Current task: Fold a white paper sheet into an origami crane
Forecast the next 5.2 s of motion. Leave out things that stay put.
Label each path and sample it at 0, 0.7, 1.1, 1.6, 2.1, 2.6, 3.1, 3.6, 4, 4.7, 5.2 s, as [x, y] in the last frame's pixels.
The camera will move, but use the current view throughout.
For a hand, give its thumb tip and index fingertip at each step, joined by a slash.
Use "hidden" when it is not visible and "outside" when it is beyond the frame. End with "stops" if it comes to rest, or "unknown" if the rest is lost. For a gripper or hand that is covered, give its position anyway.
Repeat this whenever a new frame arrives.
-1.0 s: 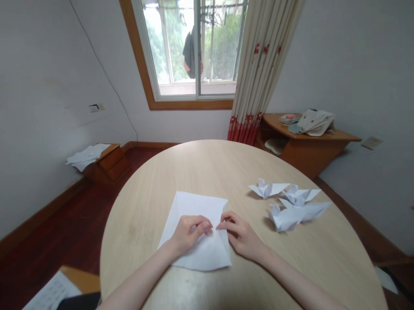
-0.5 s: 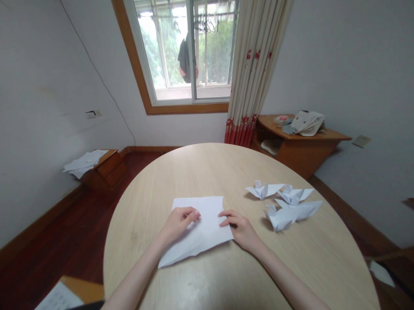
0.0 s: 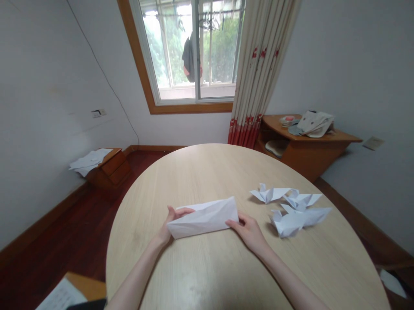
white paper sheet: [203, 218] [210, 214] [209, 216] [208, 217] [209, 217] [209, 216] [209, 216] [211, 218] stops
left hand: [170, 204]/[196, 213] [212, 225]/[207, 205] [210, 223]/[206, 207] [211, 226]/[209, 209] [203, 227]/[204, 208] [196, 227]/[194, 203] [197, 230]/[197, 203] [200, 232]/[199, 204] [204, 234]/[200, 200] [198, 221]/[202, 207] [195, 216]/[198, 204]
right hand: [227, 219]/[228, 222] [229, 218]/[230, 218] [230, 222]/[225, 202] [219, 226]/[215, 209] [224, 224]/[217, 210] [232, 220]/[223, 207] [231, 219]/[226, 204] [225, 224]/[225, 203] [228, 221]/[231, 200] [234, 217]/[235, 203] [236, 218]/[237, 209]

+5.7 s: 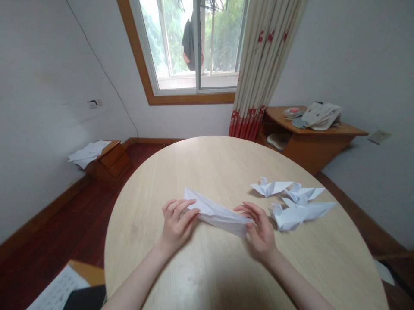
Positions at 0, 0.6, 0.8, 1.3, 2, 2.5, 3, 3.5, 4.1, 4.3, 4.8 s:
white paper sheet: [217, 214] [215, 211] [214, 213] [213, 214] [213, 207] [211, 207] [212, 207] [211, 207] [213, 204] stops
left hand: [194, 213]/[199, 211] [188, 212]/[193, 210] [195, 225]/[203, 214] [194, 223]/[195, 218] [191, 208]/[191, 211] [193, 207]/[181, 189] [199, 216]/[203, 198] [206, 218]/[203, 200] [206, 218]/[195, 196] [205, 217]/[194, 196] [200, 216]/[192, 192]
right hand: [247, 220]/[244, 204] [248, 213]/[245, 204] [246, 214]/[241, 207] [242, 213]/[232, 208] [233, 210]/[230, 211] [233, 210]/[236, 198] [223, 223]/[213, 209] [215, 238]/[210, 216] [222, 223]/[222, 205] [229, 217]/[228, 200] [235, 211]/[244, 193]

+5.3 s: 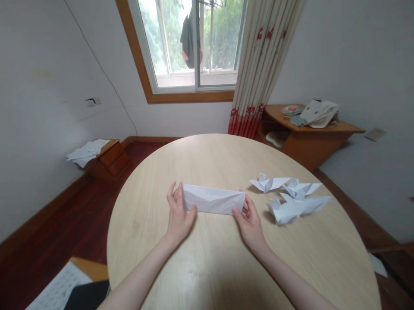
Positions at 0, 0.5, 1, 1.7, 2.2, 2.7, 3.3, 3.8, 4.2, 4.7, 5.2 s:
white paper sheet: [213, 200] [212, 202] [211, 204] [210, 206] [209, 209] [210, 210] [212, 211] [213, 211] [213, 206] [218, 203] [218, 205]
left hand: [193, 203]/[182, 182] [197, 208]/[200, 197] [195, 215]/[204, 210] [196, 214]/[201, 209] [200, 214]/[200, 206] [205, 215]/[206, 198] [211, 220]/[216, 203] [203, 227]/[207, 204] [198, 220]/[184, 185] [193, 202]/[191, 196] [194, 206]/[193, 196]
right hand: [234, 206]/[239, 193] [234, 209]/[236, 197] [234, 210]/[235, 198] [233, 213]/[232, 202] [233, 218]/[229, 206] [234, 217]/[230, 206] [234, 217]/[231, 206] [233, 216]/[231, 208] [237, 211]/[238, 203] [241, 204]/[244, 199] [238, 210]/[239, 202]

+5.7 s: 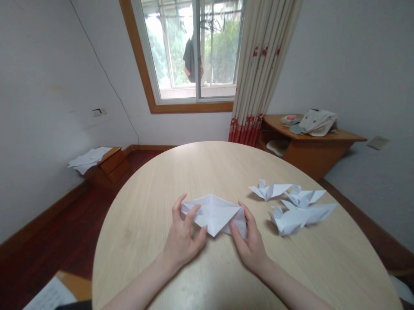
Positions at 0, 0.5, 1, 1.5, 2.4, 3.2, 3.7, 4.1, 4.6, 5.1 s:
white paper sheet: [214, 214] [214, 212] [215, 211] [215, 214] [211, 217] [210, 214] [215, 217] [219, 223] [213, 220] [217, 221]
left hand: [201, 224]/[200, 207] [198, 218]/[200, 220] [200, 222]/[203, 226] [205, 227]/[209, 228] [202, 227]/[211, 226] [186, 213]/[170, 192] [200, 217]/[193, 202] [207, 227]/[196, 197] [205, 219]/[200, 217] [208, 221]/[210, 215]
right hand: [233, 223]/[237, 204] [235, 218]/[241, 199] [235, 220]/[241, 200] [233, 220]/[240, 200] [233, 223]/[237, 202] [234, 223]/[238, 202] [232, 223]/[236, 203] [229, 225]/[233, 207] [221, 230]/[217, 223] [225, 227]/[218, 219]

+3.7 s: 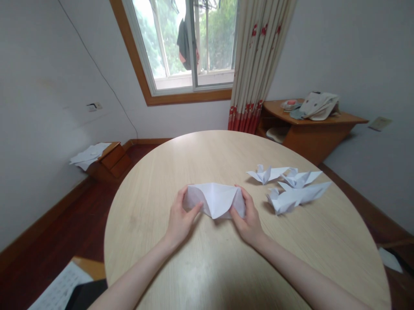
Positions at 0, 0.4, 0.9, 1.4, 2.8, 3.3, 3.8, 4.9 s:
white paper sheet: [214, 201] [218, 206] [213, 203] [216, 204] [214, 215] [214, 221] [220, 232] [218, 228]
left hand: [200, 201]/[193, 188] [207, 210]/[195, 184] [205, 203]/[200, 202] [207, 204]/[210, 199] [212, 211]/[205, 205] [209, 208]/[209, 215] [212, 216]/[209, 220] [208, 210]/[209, 219]
right hand: [231, 205]/[234, 187] [228, 207]/[231, 191] [220, 211]/[216, 206] [223, 209]/[217, 202] [218, 214]/[217, 208] [218, 215]/[216, 215] [223, 209]/[225, 213] [225, 206]/[223, 212]

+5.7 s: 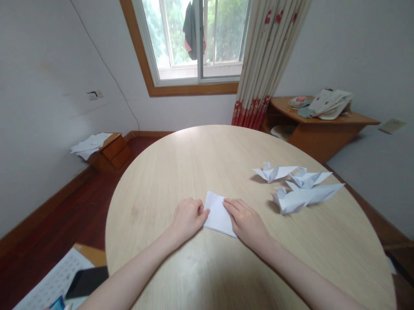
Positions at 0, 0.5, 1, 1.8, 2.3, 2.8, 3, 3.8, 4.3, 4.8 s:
white paper sheet: [221, 215] [217, 213] [220, 209] [223, 218] [224, 223] [222, 227] [222, 228] [224, 232] [224, 229] [223, 228]
left hand: [207, 209]/[202, 217] [208, 212]/[213, 195] [211, 213]/[216, 205] [218, 222]/[216, 213] [211, 220]/[218, 214] [211, 212]/[218, 211] [211, 210]/[215, 212] [213, 210]/[213, 211] [211, 215]/[214, 205] [209, 212]/[216, 199]
right hand: [232, 210]/[220, 205] [221, 216]/[214, 203] [230, 207]/[218, 199] [226, 244]/[218, 206] [238, 219]/[217, 209] [233, 216]/[218, 211] [232, 213]/[221, 212] [229, 207]/[229, 213] [230, 214]/[222, 204] [230, 214]/[222, 205]

